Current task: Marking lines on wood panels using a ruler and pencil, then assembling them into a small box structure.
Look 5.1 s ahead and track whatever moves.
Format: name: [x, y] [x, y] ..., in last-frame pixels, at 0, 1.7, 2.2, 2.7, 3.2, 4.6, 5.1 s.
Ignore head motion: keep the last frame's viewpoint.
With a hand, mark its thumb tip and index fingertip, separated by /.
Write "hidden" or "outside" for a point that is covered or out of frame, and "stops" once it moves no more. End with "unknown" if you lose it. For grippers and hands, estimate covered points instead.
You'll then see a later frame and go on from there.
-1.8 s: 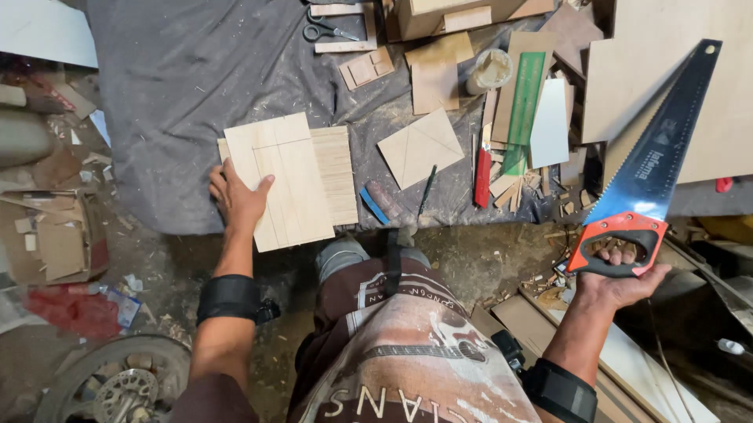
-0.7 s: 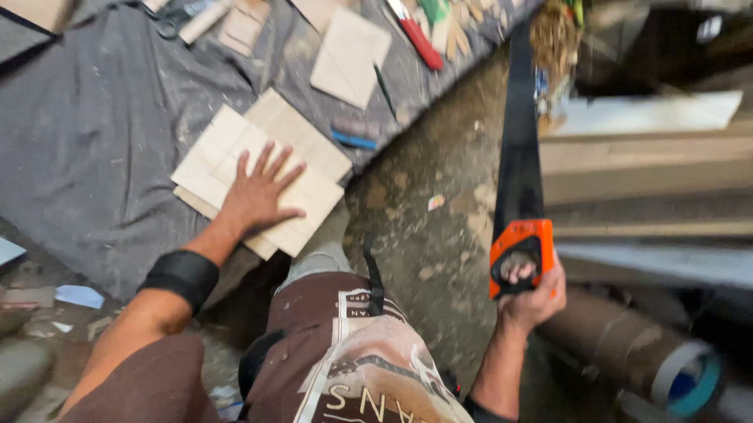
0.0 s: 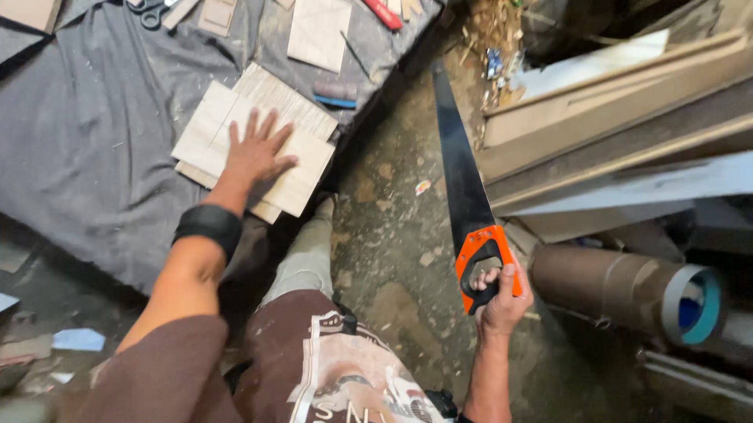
hand saw with orange handle: [468, 206] outside outside stops
rectangular wood panel with pencil lines: [252, 149] hidden outside outside outside outside outside
right hand: [509, 266]/[506, 249] outside outside outside outside outside outside

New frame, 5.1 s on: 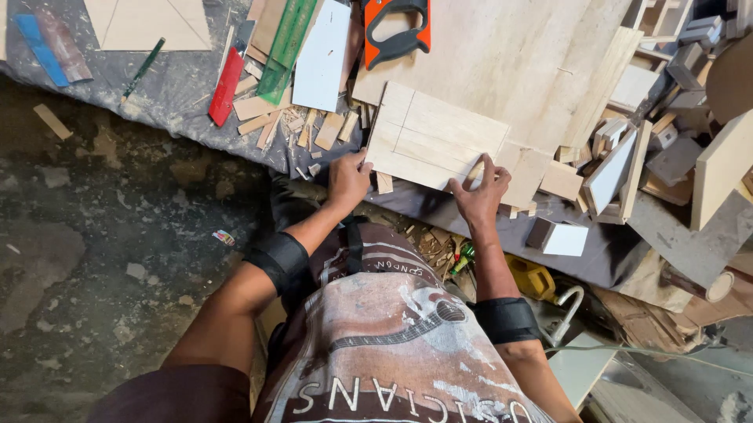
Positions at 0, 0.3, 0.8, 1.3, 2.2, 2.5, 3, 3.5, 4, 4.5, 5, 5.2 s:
rectangular wood panel with pencil lines: [435, 137] [436, 136] [438, 141] [428, 146] [432, 142] [433, 141] [428, 139] [428, 139] [433, 137] [435, 139] [448, 122] [440, 118]
dark green pencil: [144, 67] [144, 67] [144, 67] [144, 67] [144, 67] [144, 67] [144, 67] [144, 67] [144, 67] [144, 67] [144, 67] [149, 90]
left hand: [370, 163]/[365, 148] [371, 163]/[366, 148] [376, 165]/[375, 154] [365, 168]/[360, 146] [366, 171]/[361, 143] [365, 171]/[361, 143] [363, 170]/[358, 144] [367, 171]/[363, 148] [373, 164]/[366, 147] [375, 162]/[371, 124] [390, 151]/[383, 127] [391, 140]/[383, 107]
right hand: [451, 182]/[487, 156] [451, 182]/[487, 156] [453, 185]/[489, 158] [456, 201]/[477, 162] [459, 198]/[473, 161] [463, 198]/[474, 163] [465, 199]/[475, 164] [465, 201]/[474, 166] [468, 196]/[478, 164] [462, 195]/[474, 170] [211, 89]/[199, 77] [187, 92]/[164, 76]

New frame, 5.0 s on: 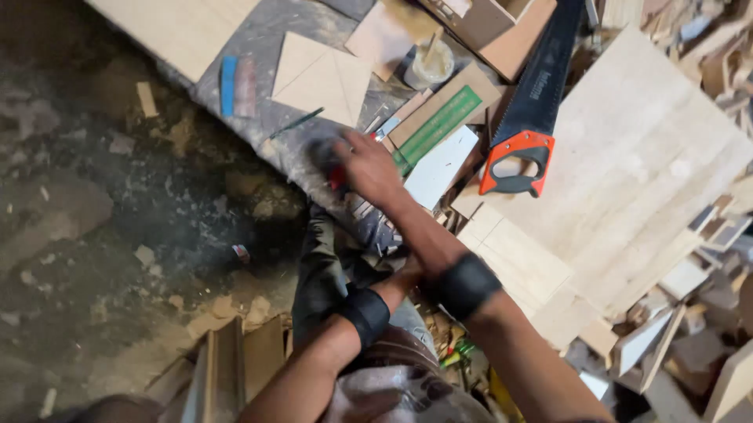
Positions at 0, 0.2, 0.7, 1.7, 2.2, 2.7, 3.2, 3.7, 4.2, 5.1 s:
rectangular wood panel with pencil lines: [513, 261] [516, 262] [515, 268] [514, 279] [524, 283] [511, 277] [510, 281] [512, 281] [509, 278] [506, 276]
dark green pencil: [296, 122] [291, 143] [507, 214] [601, 288] [585, 276] [540, 251] [515, 233] [509, 226] [513, 225] [501, 234]
left hand: [449, 260]/[452, 237] [463, 258]/[467, 228] [455, 263]/[468, 234] [459, 281]/[479, 243] [478, 294]/[495, 254] [494, 274]/[502, 261] [479, 272]/[507, 257] [484, 276]/[500, 257] [479, 277]/[504, 262] [485, 278]/[494, 262]
right hand: [346, 166]/[339, 150] [317, 153]/[305, 133] [511, 217]/[505, 196] [552, 293]/[577, 288] [557, 289]/[569, 279] [540, 264]/[537, 252] [512, 232]/[514, 229] [501, 226]/[502, 228] [511, 221]/[508, 221] [494, 234]/[495, 233]

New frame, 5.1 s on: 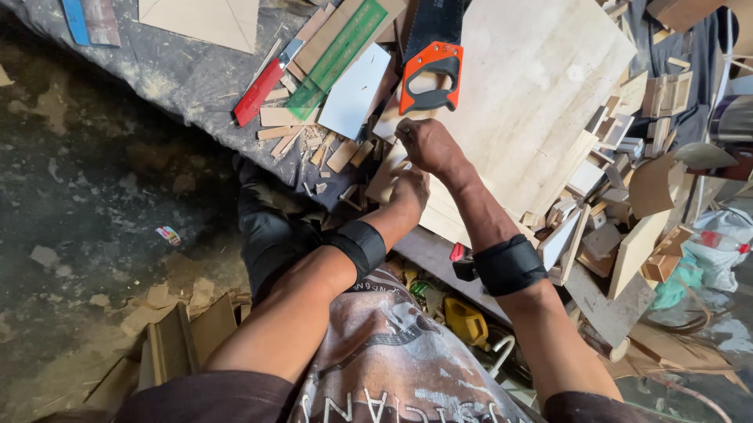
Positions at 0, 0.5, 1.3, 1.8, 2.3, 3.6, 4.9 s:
dark green pencil: [406, 132] [423, 110] [424, 110] [431, 124] [473, 157] [507, 187] [425, 131]
left hand: [410, 194]/[418, 177] [399, 187]/[424, 172] [391, 187]/[425, 167] [408, 189]/[420, 172] [400, 185]/[414, 168] [393, 188]/[414, 164] [392, 189]/[409, 164]
right hand: [400, 135]/[401, 134] [421, 114]/[419, 114] [422, 112]/[422, 110] [430, 123]/[427, 123] [468, 157]/[467, 153] [502, 184]/[502, 181] [421, 131]/[419, 128]

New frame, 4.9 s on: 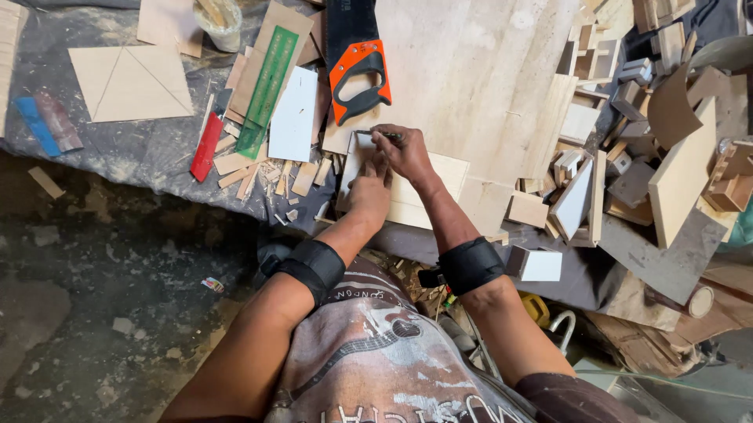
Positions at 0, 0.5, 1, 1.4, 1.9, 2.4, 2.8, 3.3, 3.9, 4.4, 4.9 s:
dark green pencil: [380, 134] [379, 134] [472, 153] [494, 156] [489, 169] [484, 172] [473, 200] [467, 192] [456, 194] stops
left hand: [379, 195]/[389, 166] [378, 195]/[389, 166] [375, 195]/[390, 166] [376, 202]/[391, 161] [384, 182]/[406, 161] [382, 181]/[405, 161] [382, 182]/[406, 162] [383, 214]/[407, 159] [341, 194]/[364, 174] [342, 203]/[363, 176] [341, 203]/[361, 177]
right hand: [375, 135]/[374, 132] [378, 136]/[376, 133] [465, 152]/[465, 151] [488, 155]/[487, 154] [487, 167]/[488, 161] [481, 170]/[483, 163] [470, 200]/[471, 193] [454, 225]/[462, 204] [450, 224]/[454, 201] stops

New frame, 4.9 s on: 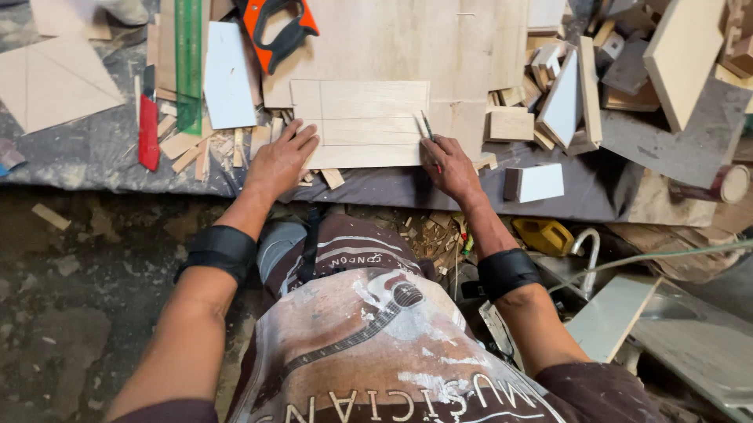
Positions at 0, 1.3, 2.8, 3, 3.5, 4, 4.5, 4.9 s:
left hand: [303, 172]/[315, 139] [312, 156]/[309, 142] [304, 150]/[301, 143] [304, 153]/[300, 145] [305, 176]/[307, 157] [300, 173]/[307, 155] [306, 171]/[310, 158] [317, 162]/[328, 139]

